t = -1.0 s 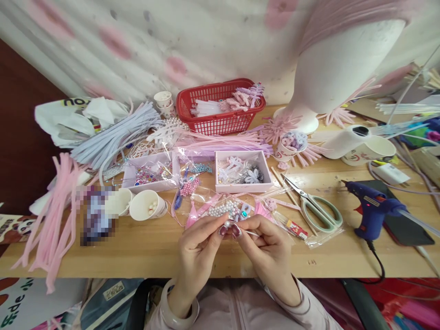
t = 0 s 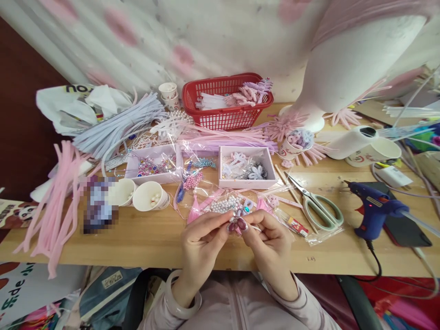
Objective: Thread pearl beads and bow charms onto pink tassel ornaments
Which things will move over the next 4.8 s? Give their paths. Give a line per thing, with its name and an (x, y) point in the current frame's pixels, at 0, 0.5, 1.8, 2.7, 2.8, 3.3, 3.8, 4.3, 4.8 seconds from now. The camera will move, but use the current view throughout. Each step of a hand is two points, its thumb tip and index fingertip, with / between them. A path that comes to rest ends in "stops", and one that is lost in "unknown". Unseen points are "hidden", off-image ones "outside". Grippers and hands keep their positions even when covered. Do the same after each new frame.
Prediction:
white pearl bead: (232, 219) (233, 220) (227, 214) (219, 210) (220, 212) (230, 214) (230, 211) (230, 212) (232, 214)
long thin wire: (256, 228) (256, 227) (260, 204) (267, 192) (269, 193) (304, 231) (301, 226) (304, 226) (299, 225)
left hand: (230, 222)/(234, 212) (230, 225)/(234, 214) (227, 215)/(221, 208) (217, 213)/(216, 206) (218, 214)/(215, 208) (230, 215)/(229, 209) (228, 212)/(229, 207) (229, 213)/(230, 208) (230, 217)/(231, 211)
right hand: (240, 219)/(239, 230) (240, 220)/(239, 227) (288, 198)/(283, 206) (300, 172)/(298, 175) (305, 173)/(306, 180) (263, 221)/(271, 223) (255, 215)/(260, 213) (255, 214)/(255, 213) (252, 218)/(255, 214)

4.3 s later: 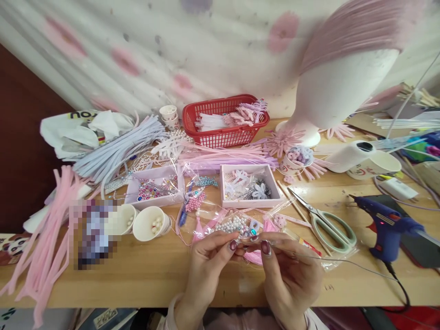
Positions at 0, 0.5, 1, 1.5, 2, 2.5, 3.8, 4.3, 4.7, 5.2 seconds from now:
white pearl bead: (237, 240) (239, 243) (241, 252) (244, 255) (236, 248) (237, 253) (237, 250) (238, 253) (239, 254) (242, 259)
long thin wire: (320, 258) (313, 257) (298, 248) (291, 244) (282, 241) (287, 248) (308, 258) stops
left hand: (236, 243)/(236, 235) (237, 246)/(237, 239) (237, 252)/(241, 250) (242, 255)/(245, 252) (236, 247)/(236, 246) (238, 255)/(236, 252) (243, 251)/(239, 245) (243, 253)/(238, 247) (244, 255)/(239, 249) (246, 261)/(242, 254)
right hand: (264, 243)/(265, 244) (261, 248)/(265, 245) (265, 248)/(272, 251) (266, 243)/(272, 248) (259, 243)/(265, 245) (255, 251)/(265, 252) (262, 249)/(273, 253) (260, 250)/(270, 253) (260, 253)/(269, 258) (268, 253)/(279, 257)

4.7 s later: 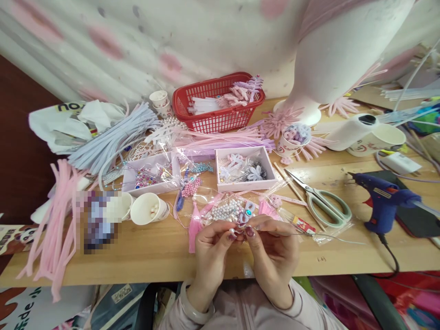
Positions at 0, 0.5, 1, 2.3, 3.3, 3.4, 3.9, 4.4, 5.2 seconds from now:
white pearl bead: (232, 231) (233, 235) (234, 235) (251, 226) (256, 233) (256, 232) (230, 224) (232, 227) (240, 227)
long thin wire: (299, 233) (298, 231) (301, 233) (282, 214) hidden hidden (291, 241) (294, 243) (300, 238)
left hand: (235, 231)/(233, 227) (236, 236)/(234, 231) (238, 235)/(236, 230) (252, 226)/(255, 225) (259, 233)/(261, 241) (257, 233)/(259, 240) (235, 228)/(235, 218) (236, 230)/(229, 222) (240, 227)/(239, 222)
right hand: (251, 229)/(259, 232) (258, 228)/(268, 231) (258, 230)/(269, 231) (251, 220)/(250, 218) unknown

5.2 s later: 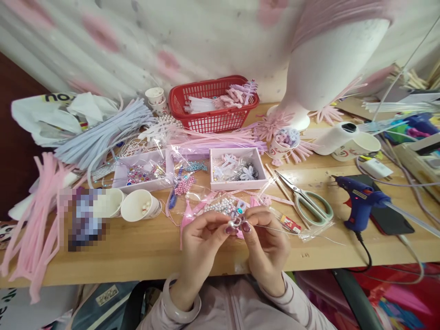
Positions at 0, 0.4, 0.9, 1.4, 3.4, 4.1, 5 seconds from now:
white pearl bead: (231, 223) (233, 228) (234, 228) (238, 227) (243, 223) (236, 220) (232, 234)
long thin wire: (285, 232) (281, 228) (276, 223) (276, 223) hidden hidden (307, 246)
left hand: (230, 223)/(230, 218) (239, 231)/(234, 223) (234, 230)/(238, 230) (233, 227)/(240, 229) (245, 221)/(247, 222) (239, 219)/(239, 222) (242, 237)/(238, 232)

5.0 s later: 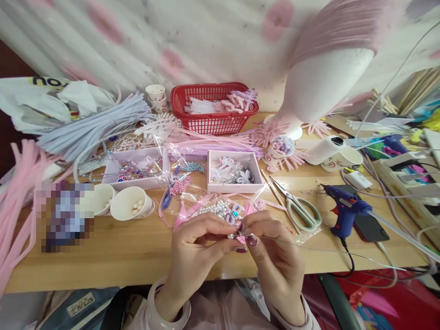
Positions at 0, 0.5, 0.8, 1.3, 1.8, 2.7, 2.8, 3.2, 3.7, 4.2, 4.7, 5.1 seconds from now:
white pearl bead: (232, 236) (231, 233) (231, 234) (233, 234) (226, 234) (229, 238) (229, 238) (230, 237) (224, 235) (221, 236) (221, 236) (219, 229)
long thin wire: (306, 248) (305, 241) (303, 234) (305, 264) (319, 260) (313, 265) (314, 269) (305, 242) (292, 223) (286, 230) (296, 235) (295, 237)
left hand: (241, 239)/(238, 234) (241, 234)/(239, 233) (241, 236)/(241, 233) (241, 236)/(240, 234) (239, 238)/(234, 228) (240, 244)/(234, 239) (237, 243)/(232, 239) (236, 238)/(231, 242) (239, 239)/(226, 237) (234, 241)/(222, 235) (234, 244)/(221, 235) (224, 230)/(220, 226)
right hand: (248, 235)/(244, 239) (246, 234)/(240, 238) (244, 232)/(237, 237) (249, 236)/(242, 237) (255, 242)/(249, 243) (248, 241)/(242, 241) (248, 240)/(240, 240) (241, 234)/(236, 238) (250, 233)/(246, 239) stops

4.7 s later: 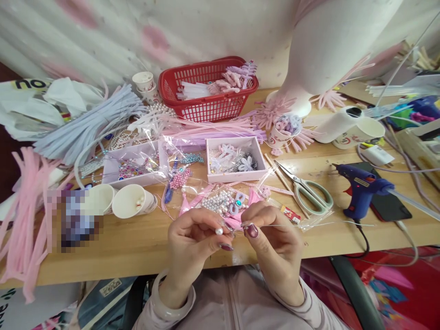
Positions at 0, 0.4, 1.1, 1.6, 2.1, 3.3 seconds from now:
white pearl bead: (219, 231) (217, 224) (213, 223) (215, 221) (218, 222) (202, 209)
long thin wire: (302, 226) (301, 228) (303, 242) (302, 237) (295, 221) (250, 186)
left hand: (234, 238)/(219, 230) (222, 224)/(219, 219) (221, 228)/(210, 221) (222, 227)/(211, 220) (229, 224)/(216, 222) (202, 203)/(208, 207)
right hand: (248, 225)/(245, 234) (248, 226)/(247, 232) (231, 223)/(226, 223) (234, 220)/(226, 223) (234, 216)/(227, 221) (275, 171)/(282, 190)

